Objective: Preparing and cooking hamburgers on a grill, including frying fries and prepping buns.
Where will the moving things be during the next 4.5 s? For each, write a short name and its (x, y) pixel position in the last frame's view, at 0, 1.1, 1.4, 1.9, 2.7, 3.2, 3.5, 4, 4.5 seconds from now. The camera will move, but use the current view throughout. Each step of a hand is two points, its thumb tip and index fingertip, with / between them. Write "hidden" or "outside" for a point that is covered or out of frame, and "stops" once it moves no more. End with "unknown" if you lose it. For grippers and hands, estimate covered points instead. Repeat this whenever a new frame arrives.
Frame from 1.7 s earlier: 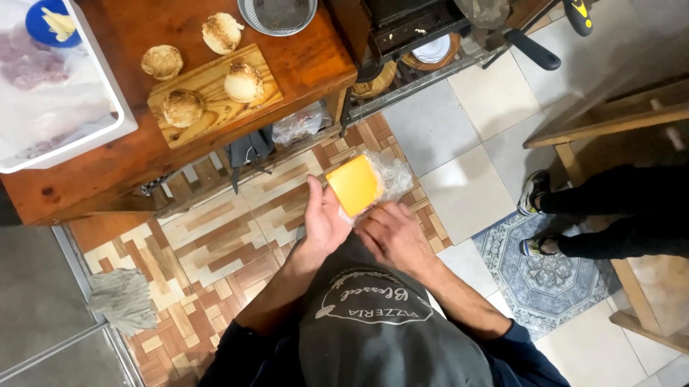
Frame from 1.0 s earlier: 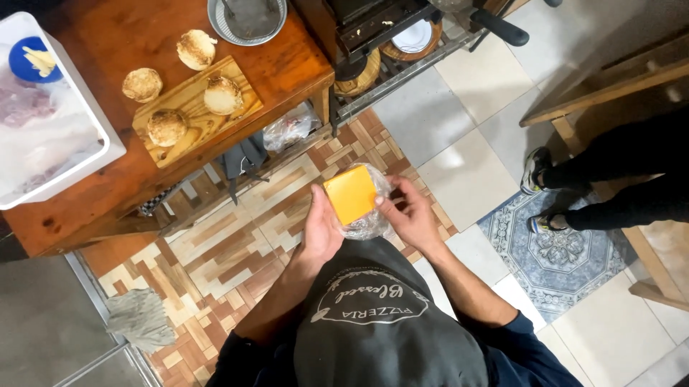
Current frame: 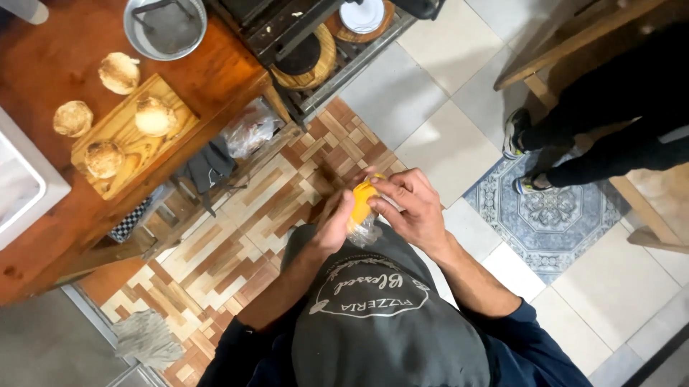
stack of cheese slices in plastic wrap: (363, 204) (394, 172) (390, 199) (398, 205) (371, 206) (363, 197) (355, 168) (367, 122) (337, 126)
yellow cheese slice: hidden hidden hidden hidden hidden (370, 194) (345, 196) outside outside
left hand: (344, 193)/(369, 173) (385, 168)/(398, 152) (379, 200)/(393, 179) (387, 219)/(401, 178) (350, 227)/(375, 173) (341, 194)/(372, 158) (319, 151)/(360, 131) (326, 112)/(366, 82) (301, 137)/(321, 97)
right hand: (371, 205)/(375, 183) (402, 179)/(407, 167) (397, 208)/(405, 194) (413, 201)/(420, 185) (391, 195)/(396, 189) (380, 192)/(385, 173) (383, 193)/(381, 185) outside outside

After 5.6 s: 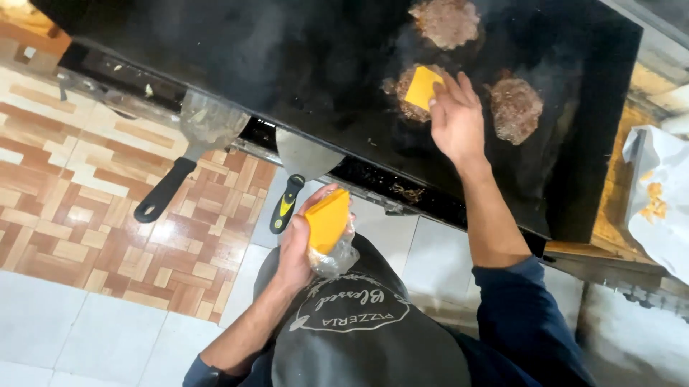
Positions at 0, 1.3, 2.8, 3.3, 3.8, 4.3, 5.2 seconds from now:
stack of cheese slices in plastic wrap: (328, 227) (350, 226) (323, 216) (313, 213) (317, 209) (348, 212) (341, 212)
yellow cheese slice: hidden hidden (501, 7) (454, 0) (454, 50) stops
left hand: (293, 218)/(330, 186) (327, 235)/(347, 189) (277, 206)/(323, 175) (266, 204)/(306, 177) (273, 198)/(312, 172) (309, 200)/(345, 177) (316, 210)/(319, 171)
right hand: (435, 102)/(435, 87) (365, 207)/(371, 197) (460, 11)/(463, 7) (446, 18)/(451, 11) (416, 35)/(420, 17) (391, 168)/(391, 152) (352, 250)/(359, 228)

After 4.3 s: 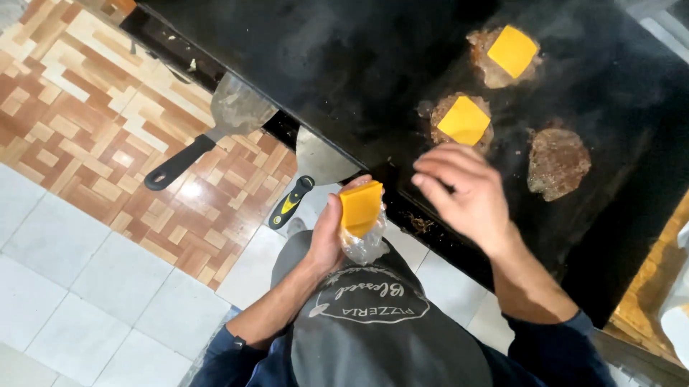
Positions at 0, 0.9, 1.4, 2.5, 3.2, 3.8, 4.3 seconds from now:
left hand: (327, 194)/(366, 179) (332, 206)/(342, 167) (350, 210)/(347, 171) (354, 214)/(350, 174) (358, 215)/(353, 173) (346, 210)/(353, 175) (342, 218)/(351, 177)
right hand: (416, 179)/(420, 164) (358, 253)/(370, 233) (366, 244)/(371, 231) (369, 237)/(370, 228) (372, 233)/(371, 223) (378, 230)/(386, 204) (393, 215)/(385, 209)

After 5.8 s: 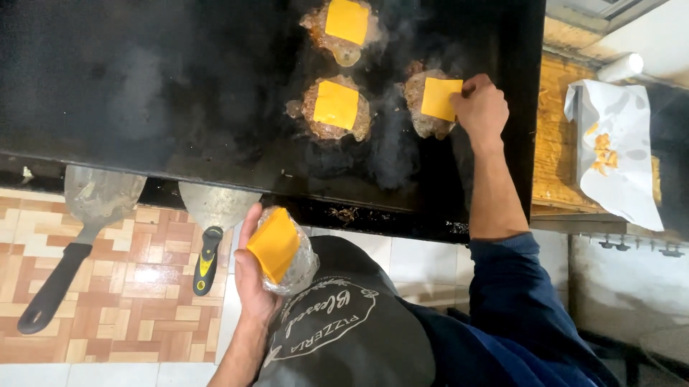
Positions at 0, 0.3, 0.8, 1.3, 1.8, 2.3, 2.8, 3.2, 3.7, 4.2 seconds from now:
stack of cheese slices in plastic wrap: (278, 248) (277, 247) (284, 246) (285, 238) (288, 240) (289, 240) (290, 242) (292, 242) (293, 245) (292, 253)
yellow cheese slice: (440, 98) (428, 125) stops
yellow cheese slice: hidden hidden hidden hidden hidden hidden hidden hidden (287, 250) (266, 258)
left hand: (234, 254)/(256, 209) (234, 253)/(257, 207) (242, 250)/(264, 204) (280, 244)/(268, 206) (284, 244)/(267, 206) (286, 245)/(265, 205) (290, 248)/(268, 206) (288, 249)/(268, 208) (287, 246)/(271, 206) (273, 241)/(281, 205)
right hand: (455, 95)/(466, 89) (437, 100)/(451, 80) (423, 115)/(444, 81) (296, 260)/(301, 242) (303, 251)/(302, 237) (307, 243)/(305, 234) (306, 246)/(305, 233) (311, 240)/(307, 230) (310, 239)/(306, 221) (299, 241)/(293, 236)

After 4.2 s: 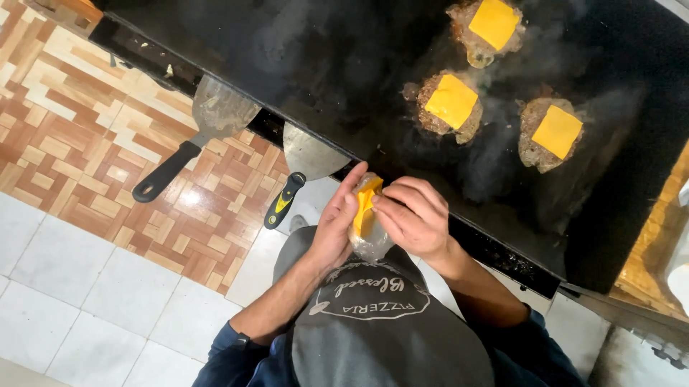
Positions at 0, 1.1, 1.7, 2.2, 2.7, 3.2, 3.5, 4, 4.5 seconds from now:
stack of cheese slices in plastic wrap: (365, 214) (360, 208) (351, 207) (350, 207) (361, 206) (364, 205) (364, 207) (368, 214) (347, 194)
yellow cheese slice: (368, 204) (473, 94) (460, 93) (474, 91) stops
yellow cheese slice: hidden hidden hidden hidden hidden hidden (369, 197) (367, 198) (481, 121)
left hand: (351, 196)/(363, 166) (326, 181)/(364, 167) (318, 184)/(353, 167) (317, 184)/(351, 168) (328, 182)/(362, 166) (352, 192)/(361, 165) (354, 194)/(362, 165) (357, 198)/(371, 169) (311, 170)/(348, 151)
right hand: (378, 204)/(378, 197) (488, 99)/(492, 88) (471, 81)/(473, 75) (482, 79)/(487, 77) (398, 182)/(405, 171) (369, 211)/(376, 203) (375, 205)/(381, 185) (381, 207)/(375, 197) (494, 118)/(492, 115)

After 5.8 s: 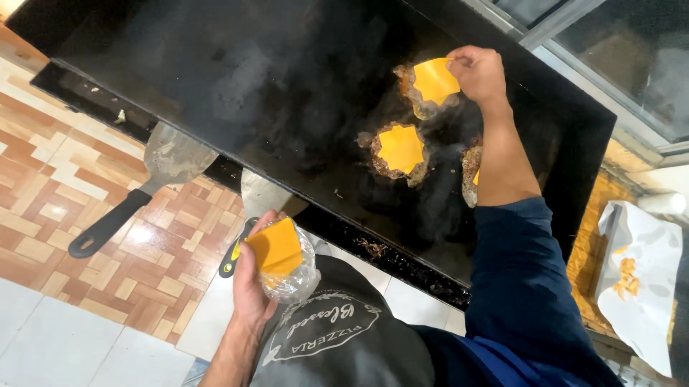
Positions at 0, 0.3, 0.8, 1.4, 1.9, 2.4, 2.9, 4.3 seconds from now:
stack of cheese slices in plastic wrap: (279, 255) (279, 253) (317, 264) (317, 262) (320, 261) (321, 262) (320, 264) (322, 281)
yellow cheese slice: (436, 80) (433, 111) stops
left hand: (240, 243)/(271, 214) (238, 242)/(272, 214) (293, 245)/(317, 223) (304, 249)/(318, 224) (308, 250)/(320, 223) (309, 250)/(322, 223) (307, 249)/(322, 223) (310, 254)/(335, 230)
right hand: (449, 63)/(451, 56) (459, 49)/(465, 31) (325, 273)/(329, 252) (326, 262)/(327, 253) (329, 257)/(330, 247) (329, 260)/(329, 249) (329, 259)/(329, 251) (333, 278)/(332, 270)

